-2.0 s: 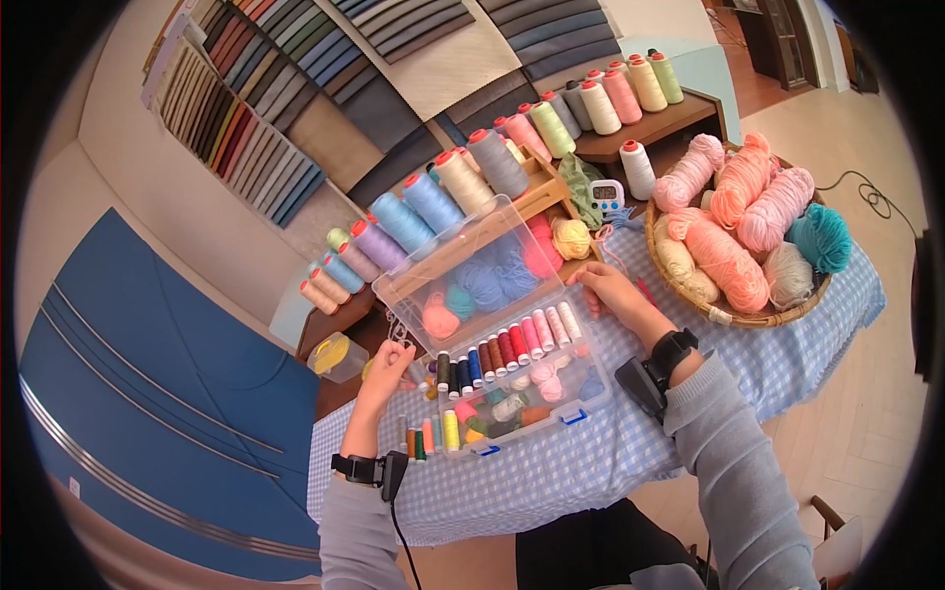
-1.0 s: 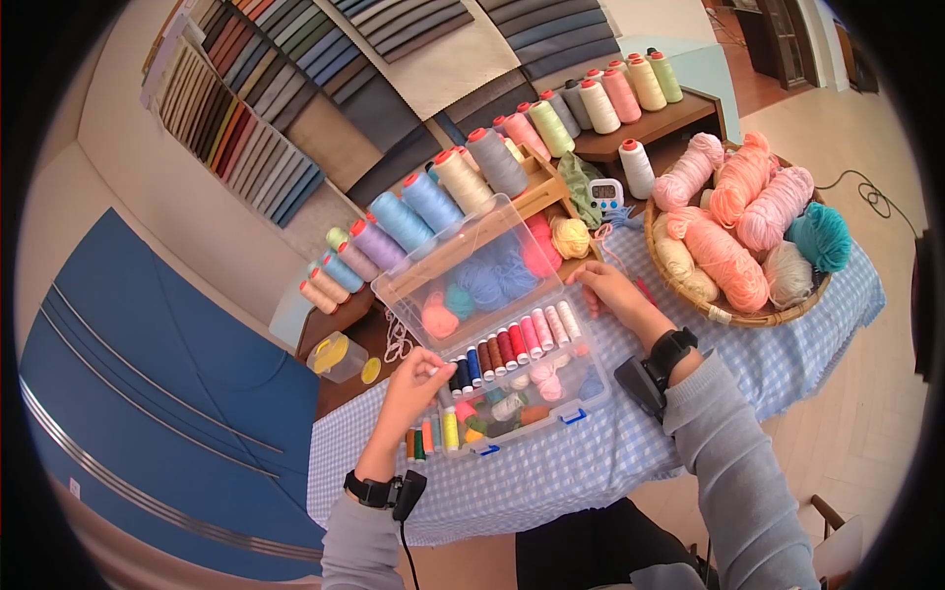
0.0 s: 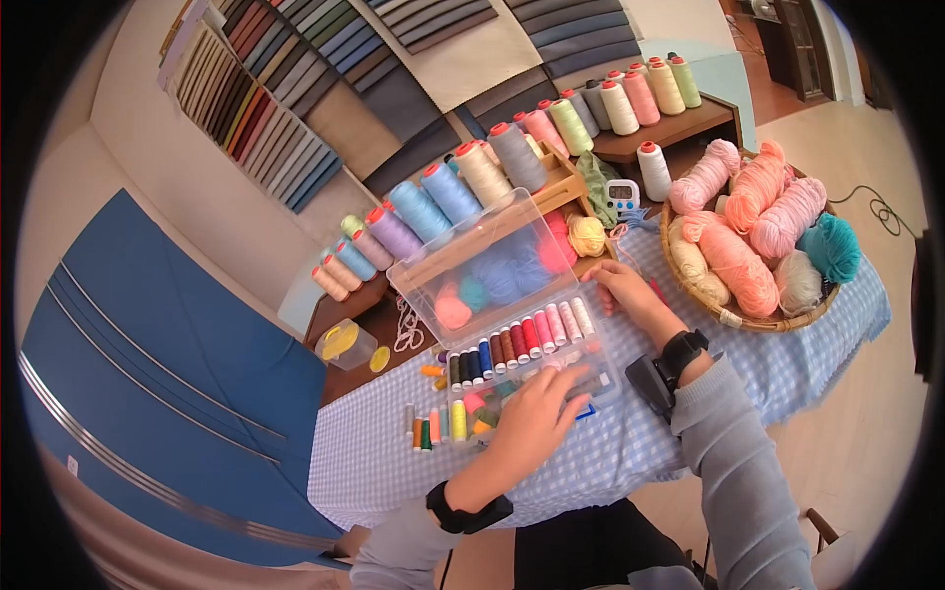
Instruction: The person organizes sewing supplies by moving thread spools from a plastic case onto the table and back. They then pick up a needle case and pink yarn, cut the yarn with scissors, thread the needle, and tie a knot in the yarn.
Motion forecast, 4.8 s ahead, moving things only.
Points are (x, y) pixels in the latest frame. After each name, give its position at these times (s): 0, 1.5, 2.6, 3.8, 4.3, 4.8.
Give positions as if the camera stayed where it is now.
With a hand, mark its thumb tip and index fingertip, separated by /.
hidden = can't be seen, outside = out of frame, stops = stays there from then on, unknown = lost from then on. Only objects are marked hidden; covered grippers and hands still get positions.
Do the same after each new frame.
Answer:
gray thread spool: hidden (407, 413) (535, 375) (507, 402) stops
taupe thread spool: (409, 419) hidden hidden (399, 339) (475, 393) (496, 392)
left hand: (582, 400)/(581, 369) (415, 423)/(407, 405) (396, 452)/(382, 428) (399, 336)/(393, 329) (433, 399)/(433, 375) (443, 453)/(432, 399)
right hand: (593, 272)/(585, 281) (594, 270)/(586, 277) (541, 376)/(554, 362) (522, 350)/(519, 332) (477, 404)/(503, 390) (552, 371)/(574, 357)

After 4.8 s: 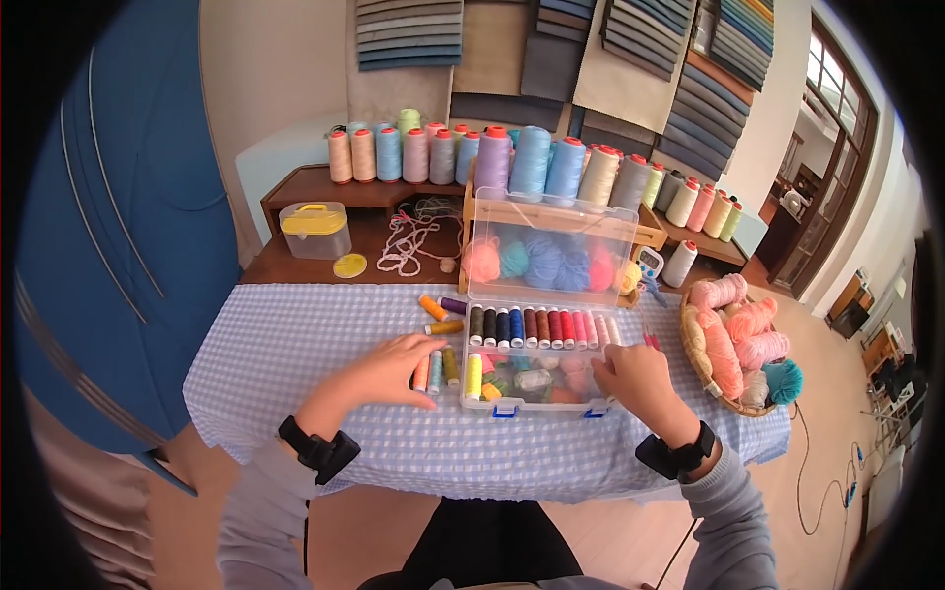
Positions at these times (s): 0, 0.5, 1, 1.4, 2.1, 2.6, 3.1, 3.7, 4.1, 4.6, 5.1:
taupe thread spool: (569, 364) (583, 372) (595, 379) (595, 379) (595, 379) (590, 377) (586, 381) hidden hidden hidden hidden
light blue thread spool: (434, 372) (454, 339) (571, 380) (581, 382) (584, 388) (579, 384) (574, 380) (587, 381) stops
salmon pink thread spool: (421, 375) (421, 375) (421, 375) (421, 375) (421, 375) (421, 375) (421, 375) (421, 375) (421, 375) (434, 361) (512, 337)
dark green thread spool: (405, 376) (405, 376) (405, 376) (405, 376) (405, 376) (405, 376) (405, 376) (405, 376) (405, 376) (425, 367) (497, 345)
left hand: (430, 405)/(442, 341) (471, 371)/(462, 309) (582, 406)/(584, 351) (583, 407)/(589, 363) (587, 411)/(589, 376) (581, 396)/(581, 364) (576, 387)/(577, 361) (558, 374)/(568, 351) (393, 348)/(386, 332) (443, 381)/(426, 351) (517, 349)/(506, 326)
right hand: (597, 367)/(613, 363) (610, 343)/(622, 334) (646, 326)/(651, 328) (621, 381)/(629, 362) (619, 377)/(640, 352) (598, 373)/(612, 349) (619, 369)/(620, 354) (614, 363)/(612, 354) (575, 395)/(575, 391) (577, 389)/(580, 381) (602, 349)/(594, 341)

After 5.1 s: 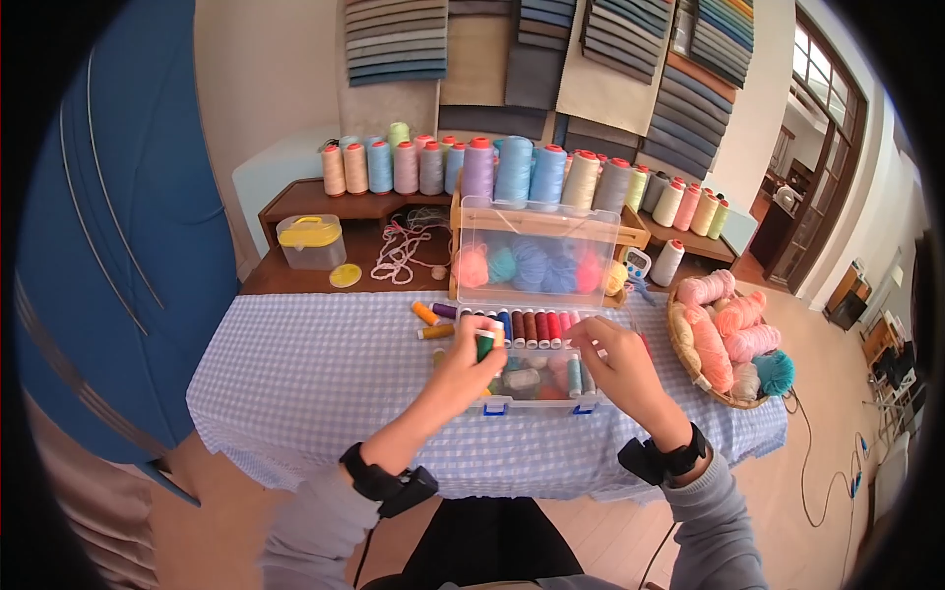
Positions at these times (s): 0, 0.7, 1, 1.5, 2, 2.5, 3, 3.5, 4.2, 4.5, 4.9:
salmon pink thread spool: (498, 336) (543, 345) (548, 367) (552, 370) hidden hidden hidden hidden hidden hidden hidden
dark green thread spool: (484, 345) (516, 352) (472, 327) (499, 343) hidden hidden hidden hidden (422, 327) (546, 339) hidden
orange-brown thread spool: hidden (527, 352) (486, 325) (517, 354) (545, 382) (552, 386) (552, 377) stops
mustard thread spool: (436, 332) (436, 332) (436, 332) (436, 332) (431, 326) (426, 319) (544, 371) (535, 378) stops
olive green thread spool: (440, 360) (440, 360) (440, 360) (440, 360) (440, 360) (440, 360) (440, 360) (438, 356) (436, 350) (556, 370) (568, 371)
left hand: (502, 348)/(492, 327) (542, 361)/(541, 333) (501, 325)/(498, 313) (516, 345)/(511, 335) (446, 315)/(443, 300) (418, 338)/(413, 321) (546, 386)/(527, 369) (453, 351)/(429, 341) (452, 333)/(434, 318) (568, 345)/(550, 337) (553, 357)/(543, 341)
right hand: (584, 345)/(576, 338) (545, 347)/(548, 334) (552, 350)/(558, 335) (548, 353)/(555, 336) (593, 348)/(593, 342) (552, 389)/(544, 381) (576, 362)/(567, 351) (575, 370)/(570, 373) (588, 352)/(575, 354) (605, 353)/(591, 354) (622, 361)/(608, 358)

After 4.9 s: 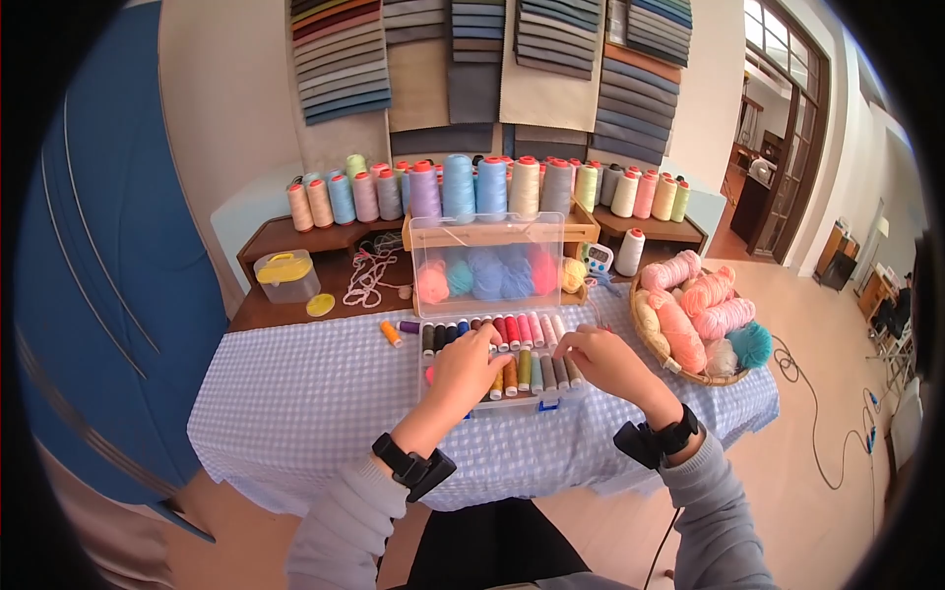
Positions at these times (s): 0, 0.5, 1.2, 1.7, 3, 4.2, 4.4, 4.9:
salmon pink thread spool: hidden hidden hidden hidden (562, 381) (521, 382) (527, 384) (529, 380)
dark green thread spool: hidden hidden hidden (472, 373) hidden (428, 372) (429, 371) (457, 365)
olive green thread spool: (524, 369) (524, 369) (522, 380) (521, 372) (507, 381) stops
bright yellow thread spool: hidden hidden hidden hidden (441, 382) (443, 385) (447, 382) (476, 377)
left hand: (508, 358)/(497, 344) (489, 377)/(481, 355) (498, 381)/(489, 354) (489, 378)/(480, 356) (437, 356)/(439, 345) (450, 374)/(440, 356) (452, 377)/(438, 358) (477, 366)/(456, 350)
right hand: (575, 354)/(562, 353) (558, 363)/(533, 354) (528, 366)/(519, 363) (530, 363)/(520, 356) (536, 354)/(544, 346) (496, 364)/(503, 337) (498, 364)/(508, 349) (501, 347)/(513, 343)

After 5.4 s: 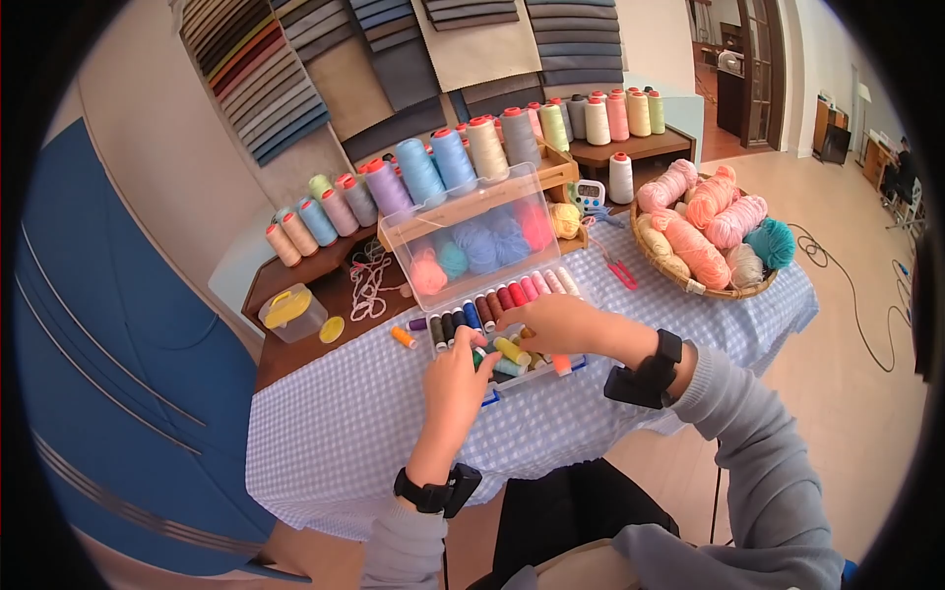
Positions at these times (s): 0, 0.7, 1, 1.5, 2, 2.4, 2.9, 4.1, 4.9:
salmon pink thread spool: (561, 361) (485, 357) (456, 370) (441, 352) (473, 360) (454, 359) (455, 369) (409, 378) (409, 378)
dark green thread spool: (478, 358) (444, 363) (443, 371) (458, 375) (454, 372) (455, 372) (456, 373) (446, 361) (543, 316)
left hand: (496, 354)/(479, 345) (442, 334)/(441, 313) (443, 351)/(438, 334) (451, 355)/(442, 350) (440, 352)/(435, 357) (437, 349)/(434, 353) (439, 350)/(437, 354) (434, 352)/(428, 350) (415, 345)/(426, 340)
right hand: (525, 346)/(506, 329) (469, 340)/(470, 330) (467, 347)/(461, 334) (478, 322)/(459, 310) (499, 335)/(484, 325) (483, 330)/(474, 323) (481, 343)/(469, 323) (440, 373)/(442, 356) (523, 315)/(530, 313)

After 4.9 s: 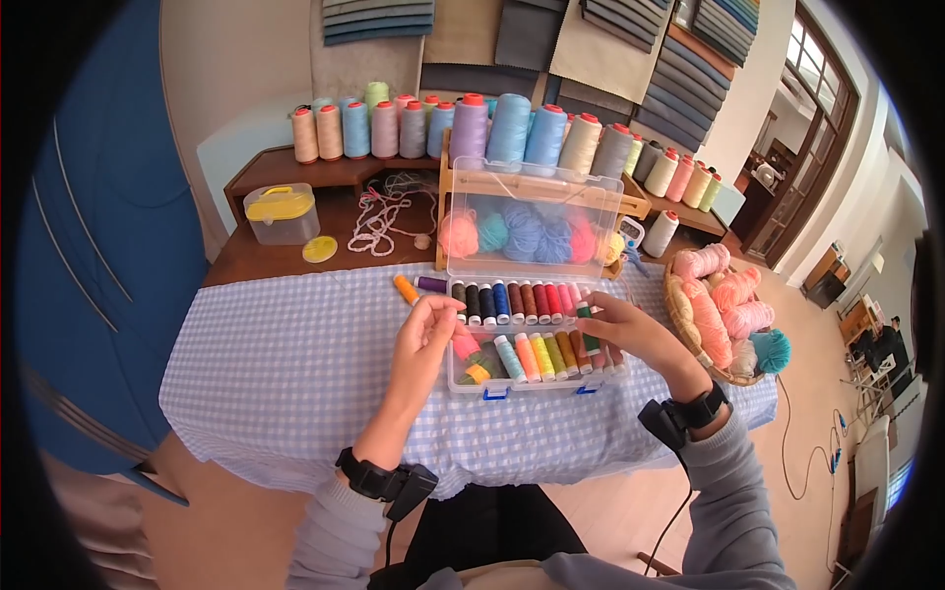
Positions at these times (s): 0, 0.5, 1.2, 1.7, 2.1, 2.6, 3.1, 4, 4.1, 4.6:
dark green thread spool: (589, 332) (518, 357) (515, 348) (566, 354) (559, 357) stops
left hand: (454, 310)/(463, 308) (456, 317)/(469, 341) (471, 329)/(476, 344) (465, 323)/(474, 348) (464, 323)/(472, 351) (467, 325)/(476, 346) (468, 325)/(478, 344) (478, 334)/(480, 359) (452, 317)/(464, 337) (377, 312)/(367, 289)
right hand: (578, 325)/(575, 324) (502, 342)/(516, 323) (510, 320)/(519, 322) (552, 322)/(563, 330) (554, 334)/(560, 324) (547, 348)/(554, 333) (554, 329)/(557, 320) (588, 353)/(595, 351) (607, 323)/(605, 331) (627, 279)/(623, 281)

